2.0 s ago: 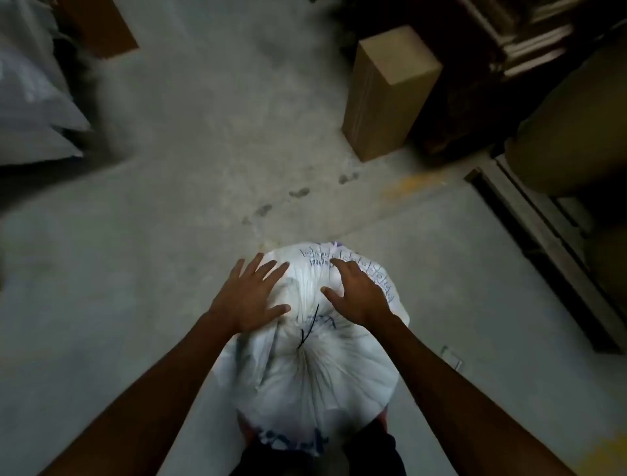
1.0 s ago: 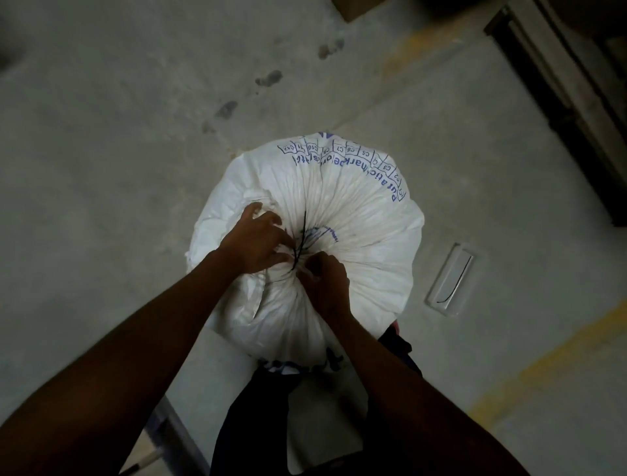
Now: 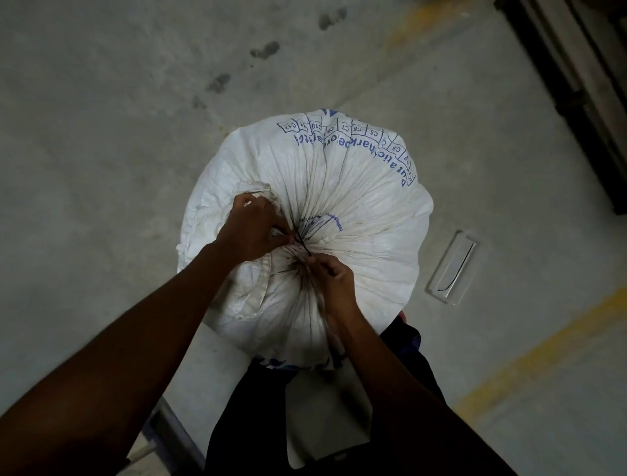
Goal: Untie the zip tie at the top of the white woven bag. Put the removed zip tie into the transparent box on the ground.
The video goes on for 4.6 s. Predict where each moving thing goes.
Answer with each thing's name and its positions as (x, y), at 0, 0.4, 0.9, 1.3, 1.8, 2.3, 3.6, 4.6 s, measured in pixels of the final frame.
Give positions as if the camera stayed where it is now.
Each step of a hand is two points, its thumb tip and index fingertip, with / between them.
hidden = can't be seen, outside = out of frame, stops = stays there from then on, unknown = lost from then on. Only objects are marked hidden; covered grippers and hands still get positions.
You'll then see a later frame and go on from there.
white woven bag: (306, 238) (302, 237) (298, 235) (292, 228) stops
black zip tie: (304, 246) (323, 268) (311, 252) (311, 215) (308, 203) (337, 197) (482, 285) (449, 285)
left hand: (296, 235)/(290, 232) (300, 236)/(297, 231) (311, 225)/(304, 227) (308, 188)/(308, 190) (302, 184)/(303, 182) (320, 183)/(323, 182) (485, 269)/(477, 269) (456, 267)/(463, 250)
right hand: (308, 263)/(306, 261) (337, 267)/(333, 267) (350, 258)/(337, 258) (324, 229)/(319, 220) (305, 222)/(309, 225) (356, 207)/(351, 204) (494, 282)/(493, 281) (462, 286)/(472, 276)

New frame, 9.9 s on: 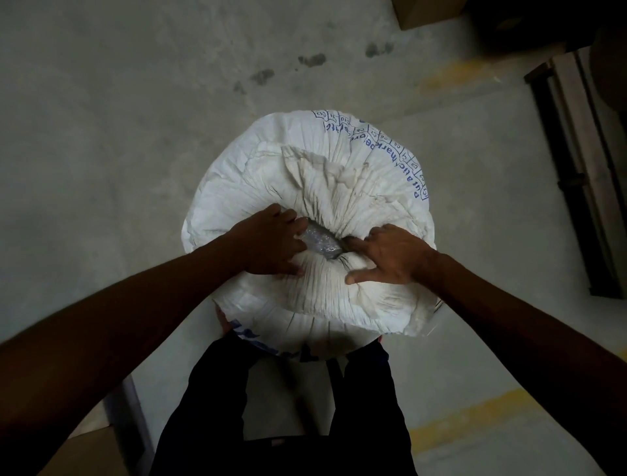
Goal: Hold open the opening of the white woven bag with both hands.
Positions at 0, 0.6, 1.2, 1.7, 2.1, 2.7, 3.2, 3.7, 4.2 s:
white woven bag: (310, 236) (311, 234) (301, 230) (304, 233) (307, 232) (310, 232) (311, 231) (317, 224) (315, 224)
left hand: (301, 272)/(296, 244) (302, 275)/(307, 251) (280, 275)/(291, 248) (276, 290)/(275, 269) (273, 294)/(272, 284) (280, 316)/(283, 302) (300, 257)/(295, 240) (289, 196)/(262, 145) (295, 211)/(302, 176)
right hand: (348, 279)/(346, 241) (366, 260)/(347, 240) (376, 241)/(367, 242) (359, 274)/(335, 261) (351, 308)/(351, 285) (344, 320)/(340, 296) (331, 259)/(342, 214) (361, 235)/(371, 182) (361, 218)/(374, 168)

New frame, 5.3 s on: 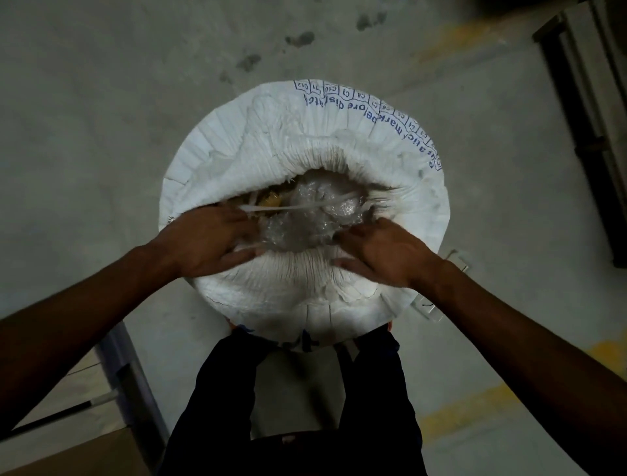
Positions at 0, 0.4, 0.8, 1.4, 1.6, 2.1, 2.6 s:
left hand: (260, 252)/(254, 242) (263, 294)/(244, 290) (257, 309)/(272, 299) (267, 336)/(280, 316) (268, 348)/(272, 340) (290, 284)/(295, 275) (254, 184)/(237, 128)
right hand: (334, 259)/(336, 236) (344, 313)/(341, 281) (396, 333)/(351, 283) (359, 328)/(351, 309) (358, 336)/(354, 319) (342, 280)/(335, 262) (369, 201)/(384, 149)

